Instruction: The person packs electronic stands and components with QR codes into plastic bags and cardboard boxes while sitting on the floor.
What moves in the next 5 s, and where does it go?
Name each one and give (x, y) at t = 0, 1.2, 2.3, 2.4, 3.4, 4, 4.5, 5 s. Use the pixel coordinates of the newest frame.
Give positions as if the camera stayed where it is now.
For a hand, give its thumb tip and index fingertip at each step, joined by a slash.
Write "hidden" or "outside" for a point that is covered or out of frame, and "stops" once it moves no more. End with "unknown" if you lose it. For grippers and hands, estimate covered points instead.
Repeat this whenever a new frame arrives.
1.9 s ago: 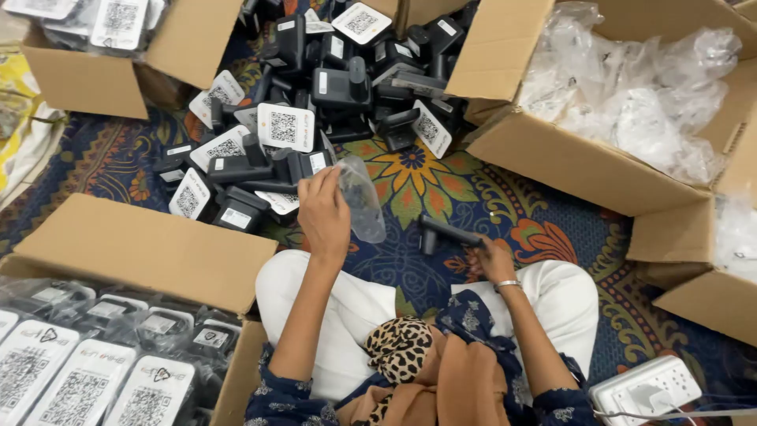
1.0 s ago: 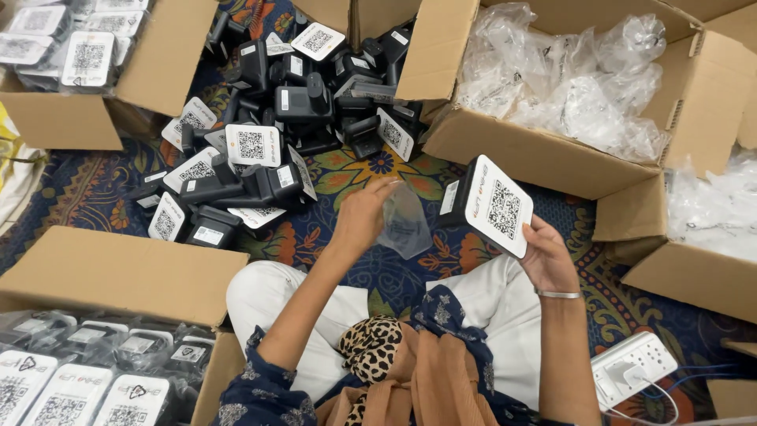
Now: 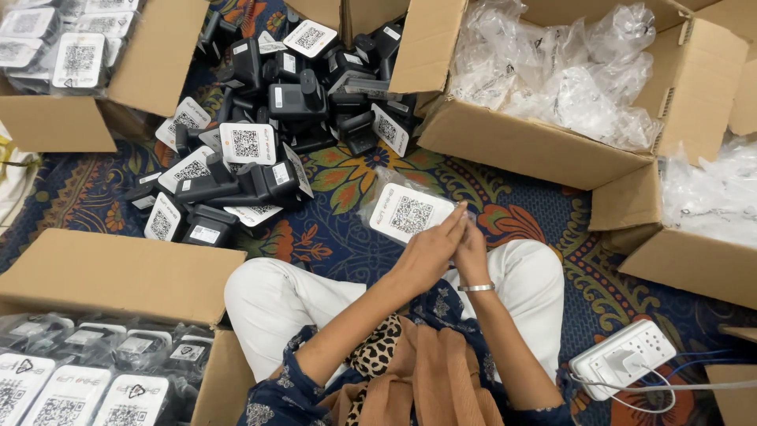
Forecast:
black stand with white QR code face: (412, 215) (397, 245) (401, 252) (405, 252) (199, 239) (107, 340) (106, 332) (106, 332)
clear plastic bag: (405, 208) (399, 233) (401, 245) (405, 249) (200, 239) (108, 339) (108, 332) (108, 332)
left hand: (445, 257)/(462, 212) (381, 195)/(385, 184) (408, 217)/(397, 211) (410, 241)/(410, 220) (156, 255)/(168, 254) (108, 371)/(70, 395) (331, 179)/(300, 151) (497, 122)/(506, 103)
right hand: (447, 232)/(449, 220) (442, 233)/(435, 227) (411, 224)/(408, 219) (411, 225)/(410, 225) (241, 242)/(238, 204) (164, 325)/(140, 299) (357, 179)/(349, 158) (525, 152)/(536, 127)

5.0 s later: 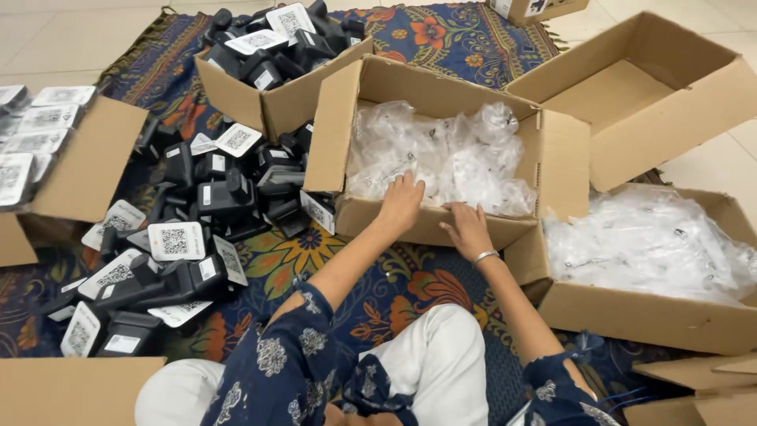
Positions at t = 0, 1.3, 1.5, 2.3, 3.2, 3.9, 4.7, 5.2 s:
black stand with white QR code face: (201, 273) (201, 273) (201, 273) (201, 273) hidden (213, 267) (373, 295) (340, 307)
clear plastic bag: hidden (328, 251) (318, 258) (300, 280) (168, 276) (151, 307) (332, 292) (326, 308)
left hand: (412, 204)/(417, 187) (264, 252)/(267, 237) (254, 263)/(255, 247) (346, 292)/(316, 256) (140, 286)/(132, 264) (141, 305)/(134, 283) (310, 283)/(320, 261) (320, 281)/(333, 261)
right hand: (439, 229)/(446, 206) (429, 248)/(411, 244) (381, 246)/(372, 246) (358, 261)/(341, 244) (298, 270)/(297, 266) (250, 306)/(238, 282) (427, 289)/(405, 284) (380, 317)/(382, 297)

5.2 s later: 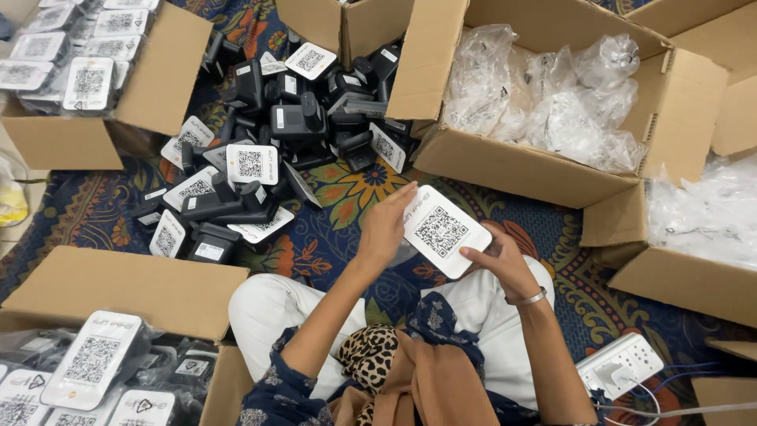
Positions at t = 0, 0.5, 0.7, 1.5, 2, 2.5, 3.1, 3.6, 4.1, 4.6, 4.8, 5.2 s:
black stand with white QR code face: (442, 232) (413, 224) (397, 236) (392, 270) (394, 268) (396, 268) (401, 268) (406, 213) (286, 216) (129, 355) (111, 399) (124, 406)
clear plastic bag: (406, 237) (399, 221) (413, 235) (395, 254) (399, 245) (400, 257) (402, 265) (406, 217) (281, 218) (116, 364) (102, 406) (118, 410)
left hand: (401, 210)/(416, 191) (433, 248)/(449, 215) (438, 259)/(461, 224) (379, 231)/(396, 220) (355, 214)/(356, 180) (399, 230)/(399, 225) (412, 261)/(410, 241) (381, 202)/(381, 214) (259, 218)/(270, 225) (112, 379)/(113, 383) outside outside
right hand: (464, 250)/(463, 232) (449, 237)/(441, 234) (427, 231)/(431, 233) (445, 240)/(415, 236) (441, 233)/(452, 203) (420, 242)/(417, 233) (414, 241)/(417, 236) (437, 221)/(430, 220) (341, 210)/(331, 197) (203, 323)/(189, 291) (190, 355)/(174, 327) (195, 358)/(180, 330)

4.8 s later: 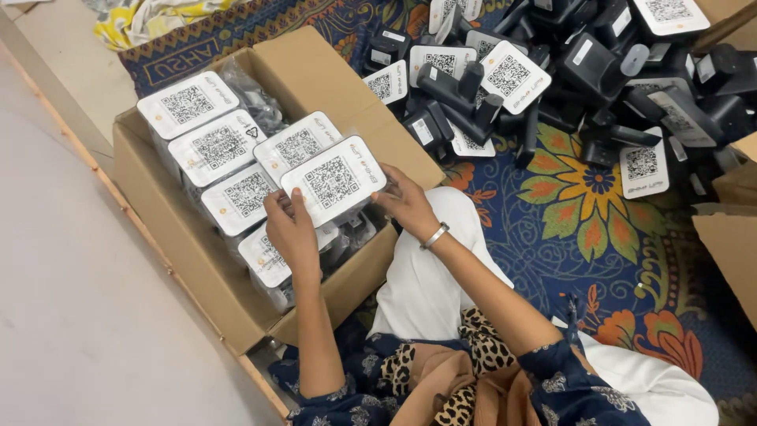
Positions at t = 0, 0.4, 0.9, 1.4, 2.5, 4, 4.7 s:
black stand with white QR code face: (334, 181) (333, 194) (339, 183) (345, 166) stops
clear plastic bag: (334, 181) (333, 194) (339, 183) (346, 167) stops
clear plastic bag: hidden hidden hidden hidden outside (645, 270) (632, 288)
left hand: (296, 190)/(288, 192) (296, 201)/(288, 204) (306, 191)/(297, 203) (602, 219)/(590, 202) outside (631, 223)/(637, 183) (595, 239)/(658, 222)
right hand: (375, 195)/(376, 164) (369, 200)/(373, 169) (371, 193)/(368, 160) (698, 204)/(742, 188) (755, 298)/outside (717, 306)/(708, 306) (745, 308)/(729, 306)

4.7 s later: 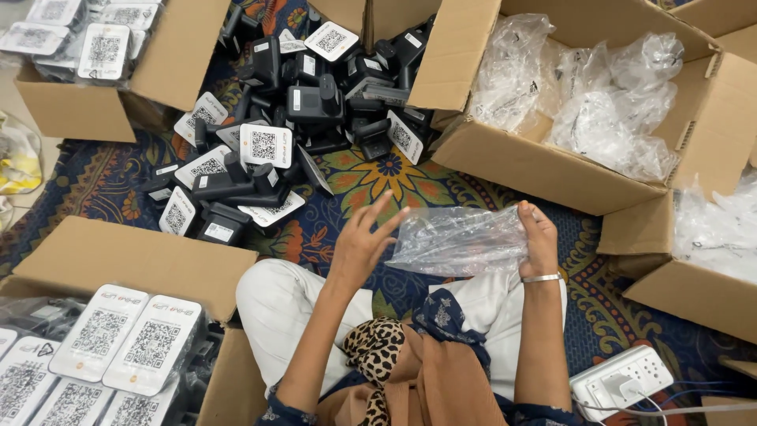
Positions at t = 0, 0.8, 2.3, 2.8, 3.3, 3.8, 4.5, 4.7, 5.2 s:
black stand with white QR code face: (272, 209) (282, 216) (436, 239) (424, 249) (418, 227) (386, 250) (402, 272) (406, 263) (409, 264)
clear plastic bag: (459, 241) (249, 181) (387, 230) (361, 244) (420, 226) (394, 244) (411, 245) (413, 237) (412, 244)
left hand: (390, 240)/(406, 206) (223, 210)/(224, 195) (390, 193)/(382, 197) (406, 208)/(409, 204) (457, 250)/(465, 236) (427, 232)/(436, 207) (376, 214)/(383, 203) (375, 213)/(381, 197) (397, 206)/(401, 206)
right hand: (524, 205)/(517, 210) (326, 217)/(318, 220) (483, 253)/(461, 242) (460, 256)/(445, 257) (451, 252)/(441, 250) (430, 233)/(430, 228) (465, 237)/(461, 231) (469, 226)/(467, 218) (443, 230)/(436, 226)

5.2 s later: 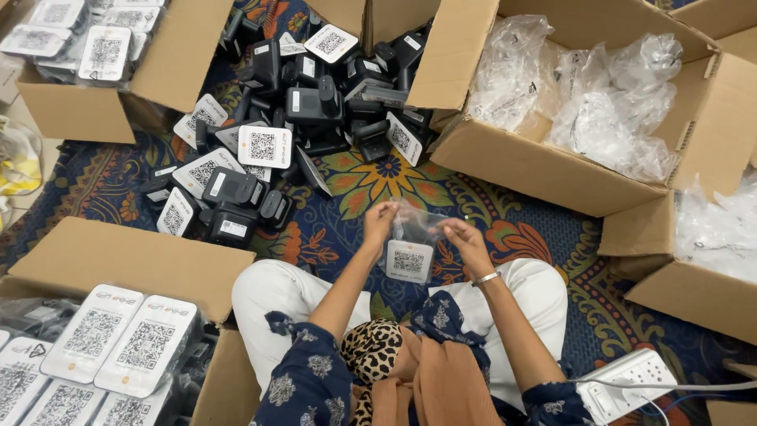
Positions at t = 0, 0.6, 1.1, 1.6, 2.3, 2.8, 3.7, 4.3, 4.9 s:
black stand with white QR code face: (409, 260) (422, 259) (421, 225) (220, 244) (4, 302) outside hidden hidden (94, 278)
clear plastic bag: (413, 243) (422, 253) (421, 228) (220, 244) outside outside hidden hidden (94, 278)
clear plastic bag: hidden hidden hidden hidden hidden hidden (517, 79) (556, 65) (483, 211)
left hand: (399, 204)/(403, 204) (424, 209)/(417, 202) (413, 205)/(402, 209) (224, 229)/(246, 228) (24, 317)/(28, 326) (93, 276)/(50, 263) (514, 126)/(520, 112) (538, 85)/(549, 68) (423, 200)/(443, 194)
right hand: (444, 228)/(437, 224) (429, 234)/(424, 235) (452, 223)/(448, 228) (303, 223)/(300, 206) (97, 274)/(88, 235) (175, 258)/(153, 235) (560, 163)/(573, 152) (551, 160)/(565, 152) (544, 216)/(528, 208)

